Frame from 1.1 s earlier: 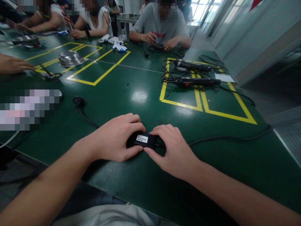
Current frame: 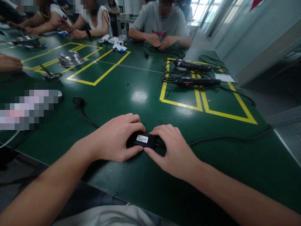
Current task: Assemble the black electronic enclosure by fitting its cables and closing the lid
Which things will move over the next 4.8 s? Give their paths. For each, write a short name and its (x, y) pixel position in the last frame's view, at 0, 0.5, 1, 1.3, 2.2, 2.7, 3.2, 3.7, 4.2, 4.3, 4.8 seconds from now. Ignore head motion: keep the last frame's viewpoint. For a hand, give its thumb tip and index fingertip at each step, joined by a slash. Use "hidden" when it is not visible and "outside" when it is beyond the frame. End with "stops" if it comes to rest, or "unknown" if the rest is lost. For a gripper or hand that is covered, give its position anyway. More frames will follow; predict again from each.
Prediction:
black enclosure lid with white label: (142, 139) (142, 140) (142, 140) (137, 118) (137, 116) (137, 116) (137, 116) (136, 116) (140, 127) (141, 134) (139, 137)
left hand: (141, 146)/(143, 138) (142, 146)/(143, 139) (142, 146)/(144, 138) (140, 126)/(141, 117) (136, 140)/(129, 134) (134, 143)/(129, 139) (132, 138)/(127, 140) (136, 119)/(142, 113) (141, 133)/(145, 122) (141, 140)/(146, 130) (139, 144)/(146, 135)
right hand: (147, 146)/(149, 139) (147, 146)/(149, 139) (147, 147)/(148, 139) (155, 141)/(155, 127) (155, 145)/(156, 148) (154, 147)/(156, 149) (158, 143)/(158, 151) (156, 141)/(156, 147) (157, 147)/(155, 124) (155, 148)/(152, 127) (148, 144)/(147, 136)

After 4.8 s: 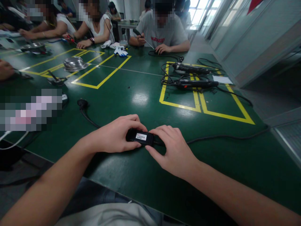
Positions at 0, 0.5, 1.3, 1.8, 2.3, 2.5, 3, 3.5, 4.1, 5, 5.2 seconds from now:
black enclosure lid with white label: (140, 137) (140, 138) (136, 117) stops
left hand: (140, 144)/(146, 136) (140, 144)/(145, 137) (139, 123)/(142, 115) (136, 121)/(141, 114) (135, 121)/(141, 113) (135, 121)/(141, 114) (135, 132)/(131, 129) (133, 143)/(129, 140) (131, 138)/(127, 139) (131, 135)/(127, 138) (132, 132)/(130, 135)
right hand: (148, 144)/(147, 137) (147, 144)/(147, 138) (155, 142)/(153, 131) (155, 141)/(153, 138) (155, 141)/(152, 137) (155, 141)/(152, 137) (154, 143)/(153, 142) (154, 144)/(154, 144) (158, 143)/(157, 146) stops

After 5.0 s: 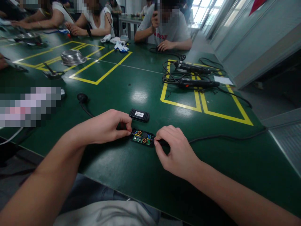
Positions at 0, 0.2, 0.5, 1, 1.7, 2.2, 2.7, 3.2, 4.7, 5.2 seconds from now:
black enclosure lid with white label: (139, 115) (139, 115) (139, 116) (142, 136) (141, 136) (141, 127) (138, 117) stops
left hand: (131, 133)/(127, 136) (133, 130)/(131, 133) (139, 122)/(143, 113) (141, 140)/(146, 133) (140, 142)/(143, 137) (141, 133)/(145, 125) (137, 122)/(142, 114) (133, 141)/(129, 137) (132, 133)/(127, 137) (137, 120)/(140, 113)
right hand: (157, 141)/(157, 146) (157, 141)/(157, 145) (160, 145)/(157, 141) (154, 145)/(153, 130) (148, 143)/(150, 137) (152, 143)/(153, 128) (155, 141)/(153, 138) (156, 143)/(153, 144) (157, 140)/(155, 146) (157, 140)/(154, 143)

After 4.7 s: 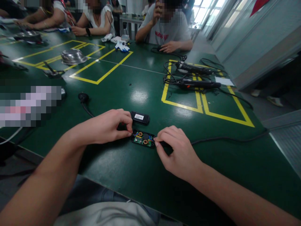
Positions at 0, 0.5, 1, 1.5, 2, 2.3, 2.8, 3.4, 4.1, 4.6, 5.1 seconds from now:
black enclosure lid with white label: (139, 117) (139, 117) (143, 134) (143, 137) (142, 137) (142, 122) (139, 118) (139, 118) (139, 118) (140, 119) (142, 138)
left hand: (133, 133)/(128, 137) (137, 120)/(141, 113) (139, 139)/(146, 130) (139, 143)/(145, 135) (139, 143)/(145, 136) (140, 128)/(144, 120) (138, 126)/(137, 120) (134, 141)/(128, 138) (131, 136)/(126, 140) (138, 124)/(141, 113) (139, 144)/(145, 137)
right hand: (158, 141)/(156, 147) (158, 141)/(155, 144) (157, 146)/(154, 129) (150, 144)/(150, 136) (149, 144)/(150, 138) (154, 143)/(155, 128) (156, 143)/(155, 143) (158, 143)/(157, 145) (159, 142)/(159, 148) (160, 143)/(157, 131) (154, 145)/(152, 135)

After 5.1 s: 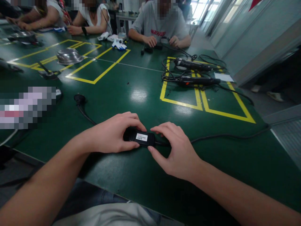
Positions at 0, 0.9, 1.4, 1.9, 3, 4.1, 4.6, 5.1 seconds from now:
black enclosure lid with white label: (141, 137) (141, 138) (142, 134) (137, 118) (138, 118) (141, 132) (141, 138) (141, 139)
left hand: (138, 144)/(144, 136) (138, 144)/(144, 138) (142, 139)/(147, 130) (136, 122)/(141, 113) (130, 138)/(123, 140) (142, 139)/(145, 128) (141, 146)/(146, 138) (141, 146)/(145, 138)
right hand: (153, 145)/(151, 135) (150, 145)/(151, 138) (151, 145)/(155, 128) (154, 144)/(154, 142) (158, 142)/(159, 147) (158, 146)/(155, 130) (149, 145)/(148, 137) (149, 146)/(149, 139)

